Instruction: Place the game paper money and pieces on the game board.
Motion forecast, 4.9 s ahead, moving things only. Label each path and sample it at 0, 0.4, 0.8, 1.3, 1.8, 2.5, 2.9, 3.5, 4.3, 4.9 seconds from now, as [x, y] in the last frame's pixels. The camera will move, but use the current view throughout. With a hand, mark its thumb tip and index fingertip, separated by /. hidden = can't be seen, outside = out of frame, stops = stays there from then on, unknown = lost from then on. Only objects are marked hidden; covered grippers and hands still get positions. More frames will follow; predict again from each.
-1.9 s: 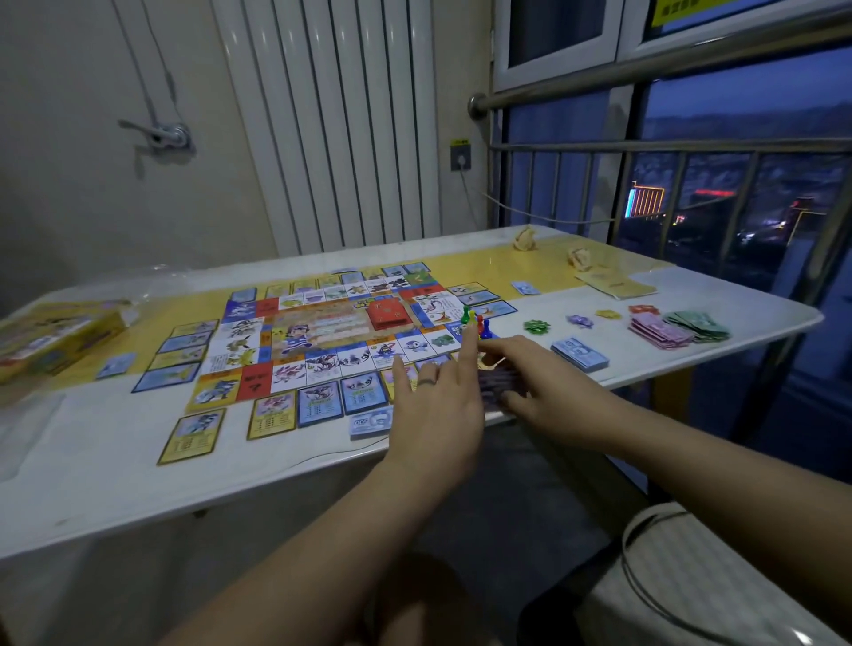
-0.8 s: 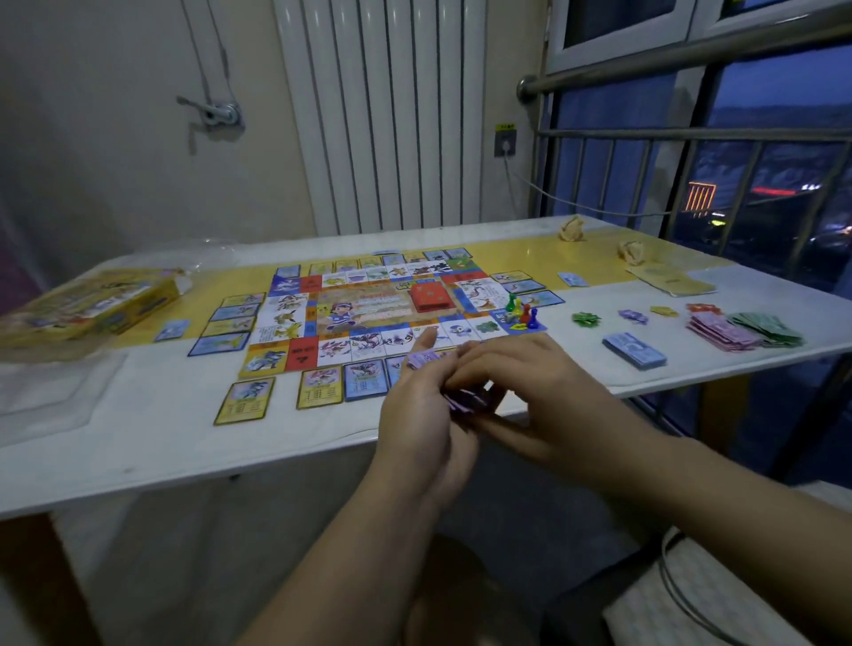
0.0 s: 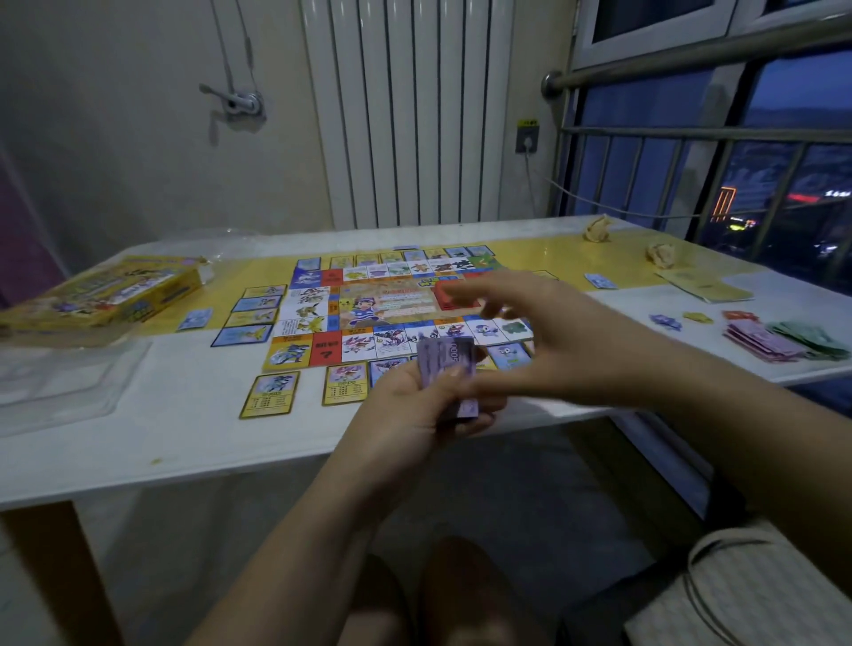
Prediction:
stack of purple play money: [447, 370] [407, 350] [362, 361] [420, 325] [491, 244] [486, 228] [418, 215] [316, 223] [228, 216] [93, 255]
purple play banknote: hidden [432, 341] [445, 409] [452, 406] stops
purple play banknote: hidden hidden hidden [439, 318] [525, 269] [596, 281] hidden hidden hidden hidden
purple play banknote: hidden hidden hidden hidden hidden hidden [441, 215] [412, 232] [407, 247] [407, 247]
purple play banknote: hidden hidden hidden hidden hidden hidden hidden hidden [259, 221] [185, 319]
left hand: [466, 361]/[494, 361] [435, 340]/[449, 358] [369, 348]/[395, 347] [443, 321]/[452, 308] [510, 255]/[508, 257] [495, 229]/[501, 220] [445, 223]/[449, 212] [321, 219]/[326, 208] [258, 219]/[259, 208] [100, 248]/[111, 230]
right hand: [450, 383]/[432, 293] [429, 337]/[442, 340] [452, 392]/[461, 388] [446, 306]/[455, 313] [532, 258]/[535, 248] [598, 270]/[603, 275] [429, 210]/[444, 223] [409, 226]/[421, 225] [251, 210]/[260, 220] [189, 247]/[195, 243]

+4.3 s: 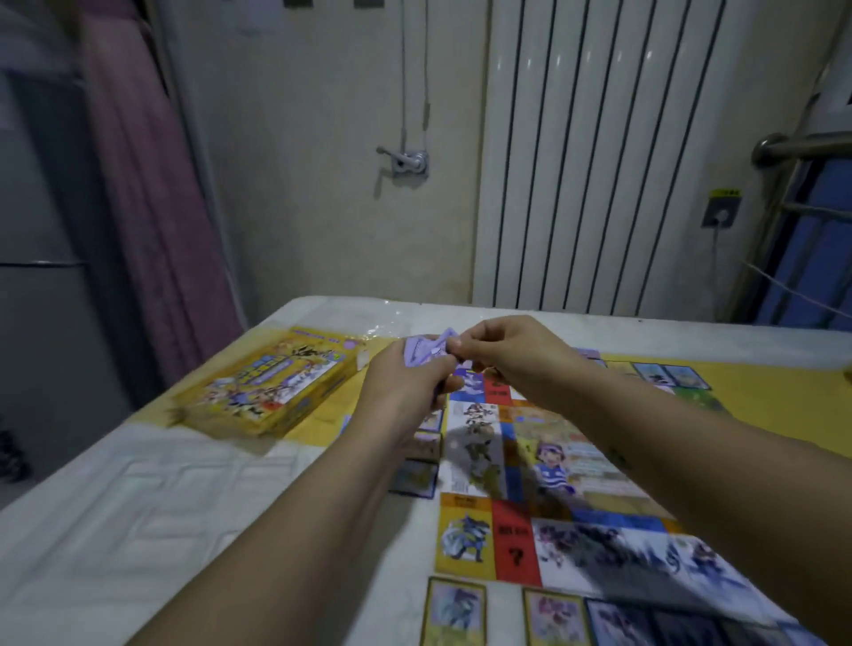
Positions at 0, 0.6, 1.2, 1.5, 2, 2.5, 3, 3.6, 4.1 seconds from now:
stack of purple play money: [422, 352] [277, 390] [620, 465] outside outside outside outside stops
purple play banknote: [443, 342] [343, 436] stops
left hand: [453, 355]/[458, 344] [284, 376]/[300, 358] [627, 475]/[638, 429] outside outside outside outside outside outside
right hand: [444, 340]/[454, 356] [362, 358]/[365, 347] [634, 440]/[595, 404] outside outside outside outside outside outside

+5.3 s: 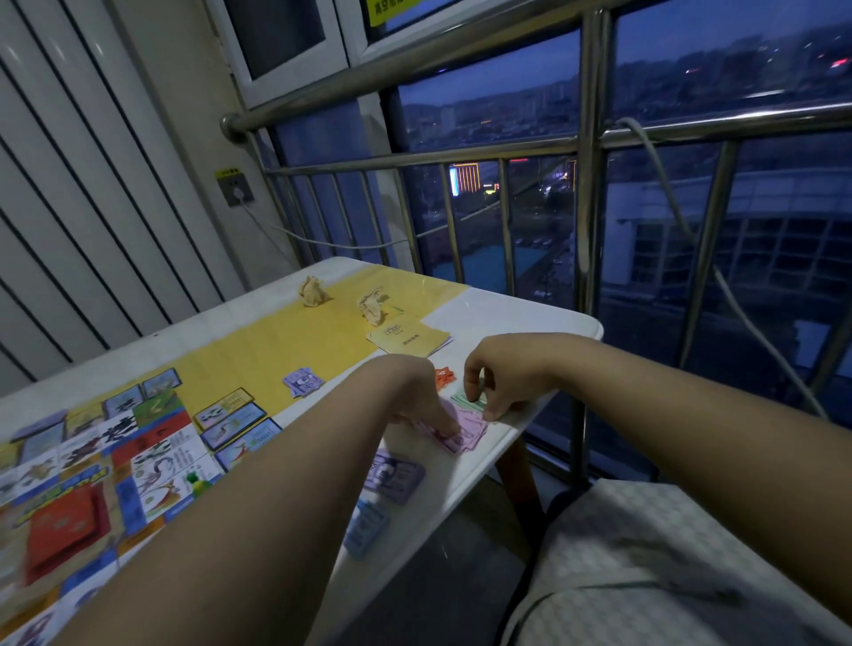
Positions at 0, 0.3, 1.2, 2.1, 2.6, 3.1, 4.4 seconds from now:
stack of pink play money: [455, 426] [457, 426] [398, 398] outside hidden hidden hidden
left hand: [463, 423]/[423, 415] [466, 424]/[422, 415] [420, 392]/[408, 377] [207, 643]/[194, 611] [126, 638]/outside outside outside
right hand: [479, 416]/[467, 400] [478, 415]/[468, 399] [467, 396]/[451, 387] [225, 634]/[176, 607] [148, 624]/[92, 590] outside outside

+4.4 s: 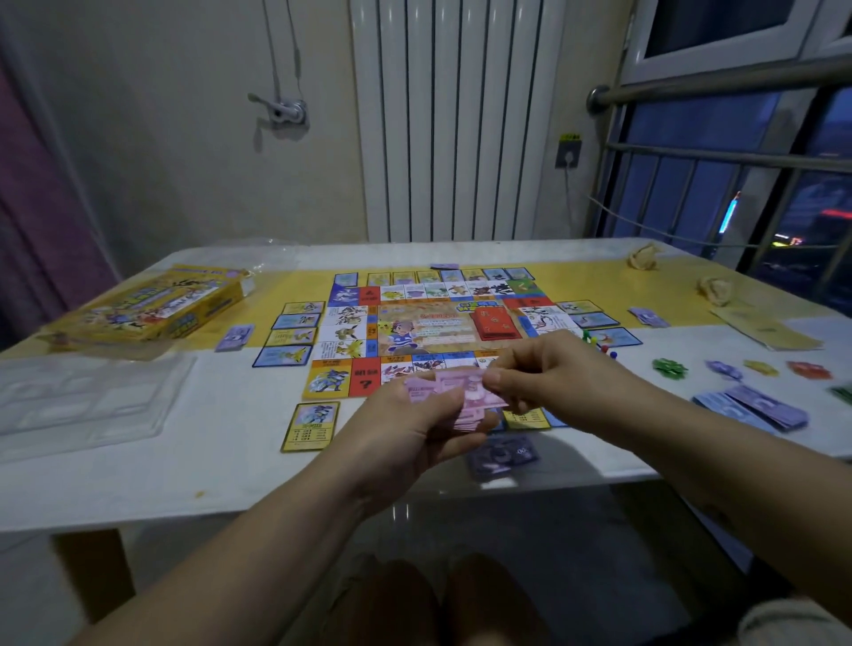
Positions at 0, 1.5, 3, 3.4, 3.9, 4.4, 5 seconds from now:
stack of pink play money: [450, 400] [501, 312] [497, 262] [405, 240] [382, 229] [359, 232] [316, 231]
pink play banknote: [473, 388] [506, 444] stops
pink play banknote: hidden [505, 325] hidden [649, 317] stops
pink play banknote: hidden hidden hidden [417, 241] [397, 221] [433, 245] [436, 253]
left hand: [467, 387]/[486, 376] [539, 319]/[540, 297] [516, 257]/[523, 262] [430, 235]/[436, 238] [394, 226]/[401, 228] [360, 233]/[371, 223] [334, 228]/[343, 229]
right hand: [477, 373]/[485, 393] [521, 314]/[539, 318] [511, 243]/[519, 258] [422, 239]/[432, 246] [402, 219]/[402, 226] [433, 241]/[445, 239] [322, 215]/[332, 225]

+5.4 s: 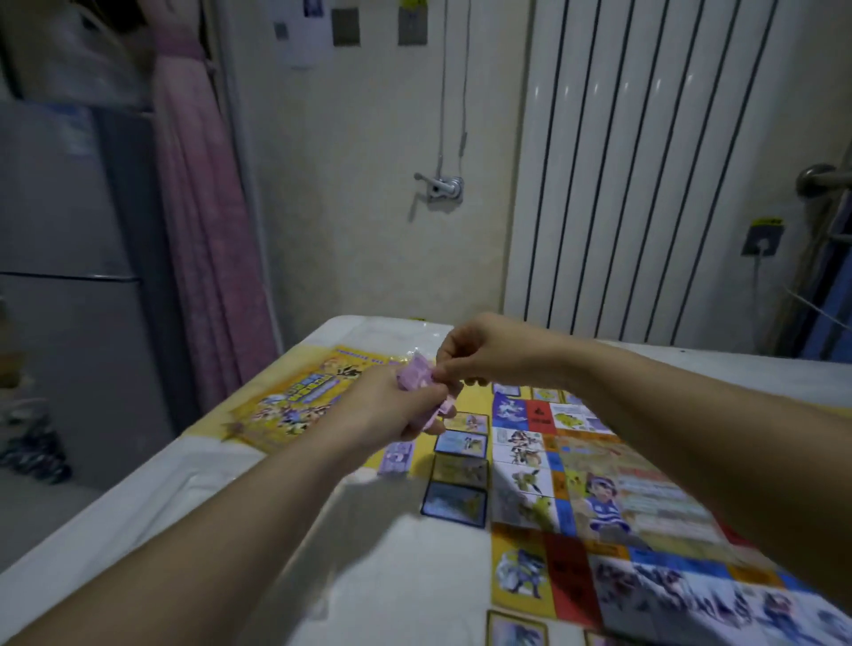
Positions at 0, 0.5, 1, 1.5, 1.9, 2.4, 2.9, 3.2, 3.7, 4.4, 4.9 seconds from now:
stack of pink play money: [419, 384] [317, 400] [494, 441] outside outside outside outside stops
pink play banknote: [422, 368] [387, 452] [397, 459] [407, 467] stops
left hand: [443, 394]/[453, 397] [324, 400]/[344, 375] [514, 457]/[494, 376] outside outside outside outside outside outside outside outside
right hand: [432, 374]/[441, 382] [398, 434]/[411, 421] [505, 431]/[484, 406] outside outside outside outside outside outside outside outside

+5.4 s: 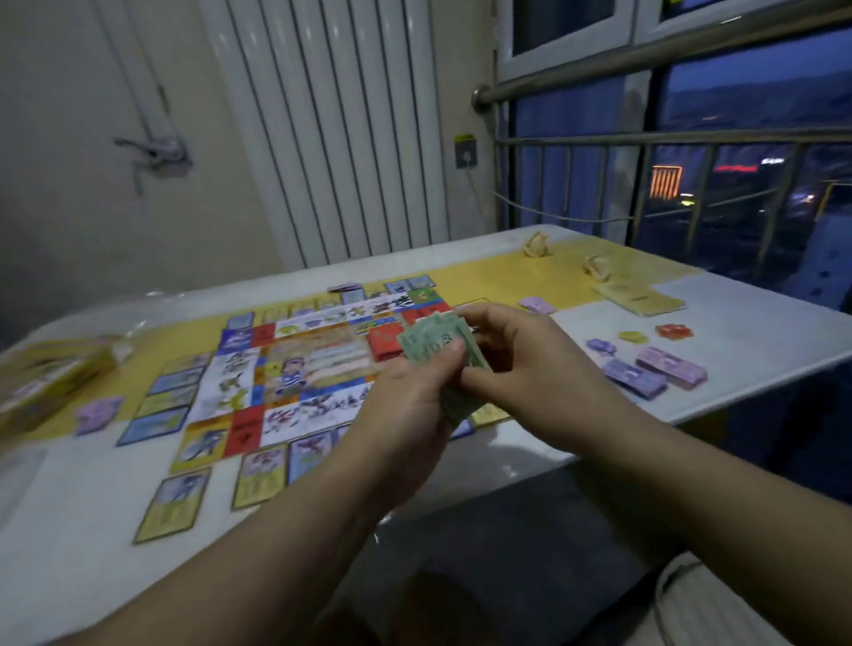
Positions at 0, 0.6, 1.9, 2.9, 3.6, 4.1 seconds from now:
stack of green play money: [445, 352] [336, 455] [258, 446] [334, 334] [401, 277] [344, 274]
green play banknote: hidden hidden [336, 452] [363, 487] hidden hidden
green play banknote: hidden hidden hidden [381, 358] [526, 305] hidden
left hand: [466, 341]/[497, 333] [379, 416]/[400, 406] [311, 421]/[323, 426] [375, 350]/[377, 337] [419, 286]/[426, 282] [377, 289]/[375, 273]
right hand: [453, 371]/[431, 324] [347, 469]/[284, 394] [355, 426]/[352, 412] [389, 356]/[393, 346] [537, 299]/[533, 309] [360, 267]/[375, 284]

